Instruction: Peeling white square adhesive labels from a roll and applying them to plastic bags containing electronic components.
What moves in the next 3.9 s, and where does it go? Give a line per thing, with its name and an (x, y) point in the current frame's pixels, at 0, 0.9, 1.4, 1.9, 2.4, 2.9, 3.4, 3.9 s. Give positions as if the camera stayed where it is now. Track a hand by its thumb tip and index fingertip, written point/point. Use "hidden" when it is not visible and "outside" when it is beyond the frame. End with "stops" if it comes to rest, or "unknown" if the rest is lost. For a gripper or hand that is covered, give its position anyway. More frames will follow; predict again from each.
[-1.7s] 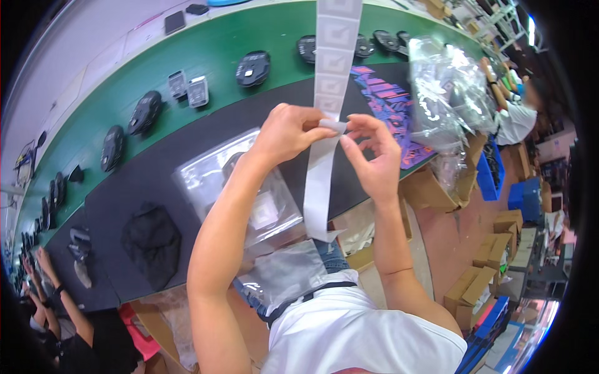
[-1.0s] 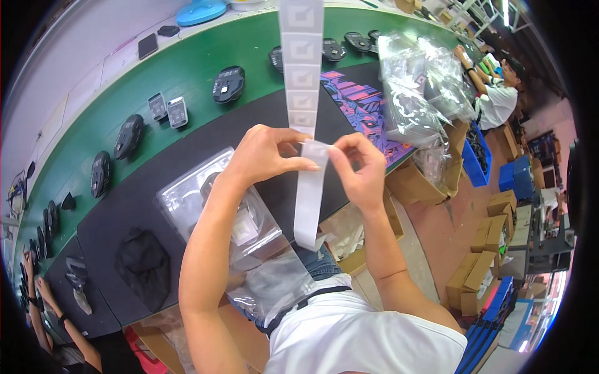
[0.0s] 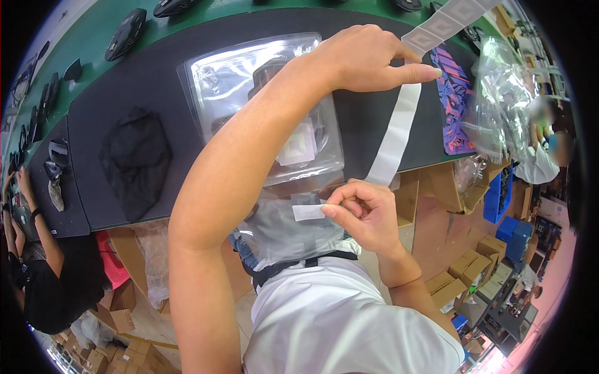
long white label backing strip: (412, 82) (410, 62) (406, 58) (403, 53) (406, 58) (408, 62) stops
left hand: (434, 80)/(413, 67) (427, 87)/(406, 64) (418, 79)/(404, 60) (416, 77)/(401, 56) (418, 88)/(405, 62) stops
right hand: (325, 208)/(330, 202) (221, 314)/(203, 289) (244, 305)/(218, 296) (265, 315)/(232, 306) (245, 282)/(218, 261) (261, 309)/(227, 295) (257, 303)/(219, 290) (255, 303)/(216, 289)

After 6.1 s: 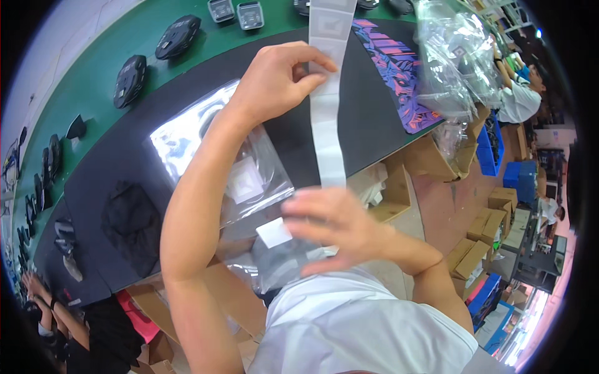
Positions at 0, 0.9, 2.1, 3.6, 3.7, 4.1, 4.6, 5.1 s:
long white label backing strip: (326, 82) (300, 68) (298, 71) (371, 38) (351, 29) (322, 44) (305, 27) (324, 65)
white square label: (274, 233) (274, 233) (254, 249) hidden hidden (260, 198) stops
clear plastic package: (262, 252) (262, 252) (262, 273) (241, 184) (228, 166) (234, 171) stops
left hand: (319, 79)/(328, 68) (298, 78)/(303, 69) (294, 76)/(298, 64) (369, 79)/(364, 65) (348, 61)/(346, 48) (327, 63)/(325, 54) (308, 74)/(319, 65) (320, 102)/(333, 89)
right hand: (317, 246)/(307, 199) (295, 267)/(262, 250) (264, 262)/(263, 248) (275, 166)/(285, 134) (280, 170)/(292, 136) (310, 161)/(306, 137) (336, 35)/(342, 19) (338, 80)/(334, 73)

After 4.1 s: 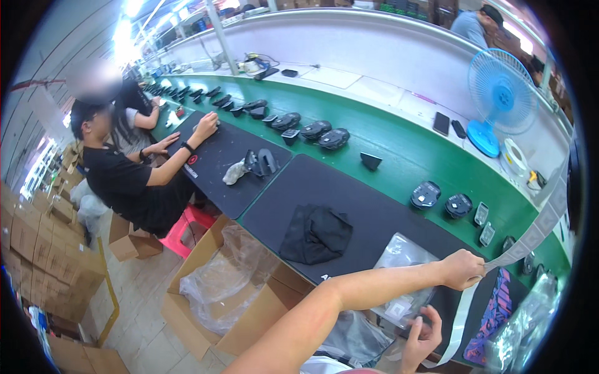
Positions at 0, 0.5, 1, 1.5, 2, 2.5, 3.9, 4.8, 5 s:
long white label backing strip: (483, 269) (488, 258) (474, 282) (480, 280) (481, 279) (475, 283) (467, 290) (476, 302) (476, 297)
white square label: hidden hidden hidden hidden hidden hidden (467, 308) (385, 336) (385, 335)
left hand: (475, 281)/(479, 276) (466, 279)/(473, 280) (456, 297)/(466, 296) (466, 295)/(483, 286) (462, 296)/(487, 283) (460, 300)/(487, 282) (450, 309)/(457, 297) (467, 319)/(471, 295) (467, 314)/(472, 291)
right hand: (422, 319)/(434, 307) (493, 274)/(501, 267) (472, 294)/(473, 289) (466, 296)/(469, 291) (461, 301)/(471, 287) (456, 302)/(463, 290) (460, 314)/(466, 317) (375, 350)/(381, 351) (375, 349)/(382, 351)

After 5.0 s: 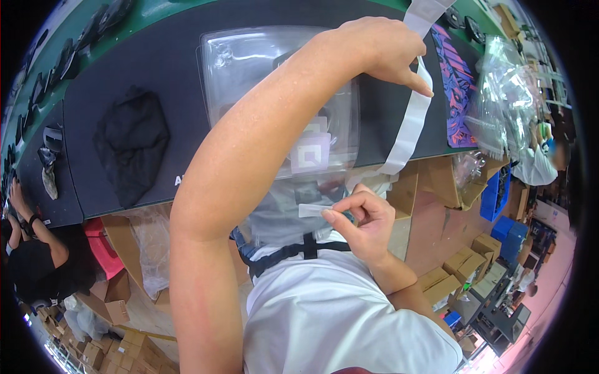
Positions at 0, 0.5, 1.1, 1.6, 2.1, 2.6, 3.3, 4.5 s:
long white label backing strip: (422, 69) (420, 63) (419, 62) (402, 55) (393, 46) (389, 46) (383, 33) (493, 65)
white square label: (313, 210) (305, 209) (305, 198) (313, 198) (313, 198) (313, 198) (316, 203) hidden
clear plastic package: (288, 211) (288, 211) (288, 211) (288, 211) (288, 211) (288, 211) (287, 202) (275, 120)
left hand: (425, 98)/(407, 61) (421, 86)/(410, 52) (421, 84)/(409, 52) (404, 79)/(398, 46) (395, 71)/(392, 37) (388, 74)/(386, 40) (390, 64)/(383, 32) (480, 168)/(437, 125)
right hand: (324, 213)/(335, 209) (318, 211)/(328, 207) (318, 198)/(331, 193) (304, 232)/(298, 198) (314, 239)/(297, 199) (333, 256)/(313, 218) (318, 190)/(311, 184) (312, 142)/(320, 126)

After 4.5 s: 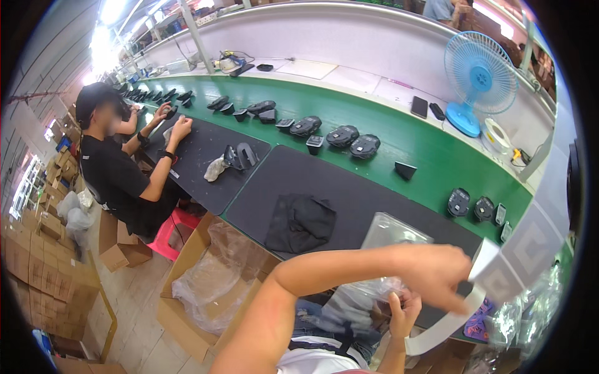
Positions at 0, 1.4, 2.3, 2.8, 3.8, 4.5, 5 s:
long white label backing strip: (482, 266) (458, 247) (457, 264) (457, 265) (460, 268) (460, 266) (476, 258)
white square label: hidden (459, 259) (456, 274) (453, 281) (363, 323) (362, 325) (377, 322)
clear plastic package: (379, 271) (383, 257) stops
left hand: (459, 309)/(449, 293) (456, 259)/(466, 251) (453, 280)/(446, 266) (453, 286)/(448, 271) (470, 279)/(456, 269) (470, 279)/(450, 270) (472, 282)/(465, 267)
right hand: (387, 294)/(396, 288) (438, 299)/(448, 290) (462, 280)/(464, 280) (459, 286)/(461, 288) (374, 323)/(380, 322) (373, 323)/(379, 323) (384, 319)/(391, 318)

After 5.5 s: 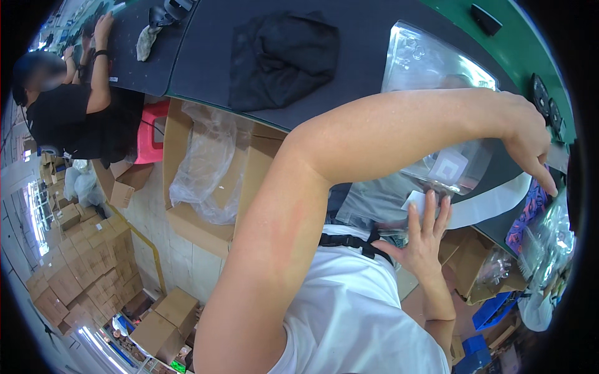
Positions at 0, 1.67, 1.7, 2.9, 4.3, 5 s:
long white label backing strip: (548, 164) (532, 139) (532, 136) (547, 138) (530, 151) (533, 160)
white square label: (415, 202) (422, 205) (424, 203) hidden (442, 168) (442, 168)
white square label: hidden hidden hidden hidden (521, 161) (413, 210)
clear plastic package: (386, 206) (394, 202) (395, 198) (431, 116) (428, 107) (428, 107)
left hand: (543, 202)/(529, 165) (541, 165)/(528, 147) (541, 163)/(527, 146) (547, 169)/(547, 136) (509, 163)/(522, 153) (515, 172)/(538, 151)
right hand: (379, 237)/(412, 199) (407, 221)/(440, 197) (407, 218)/(444, 191) (445, 161)/(451, 151) (530, 180)/(539, 188) (423, 212)/(429, 211)

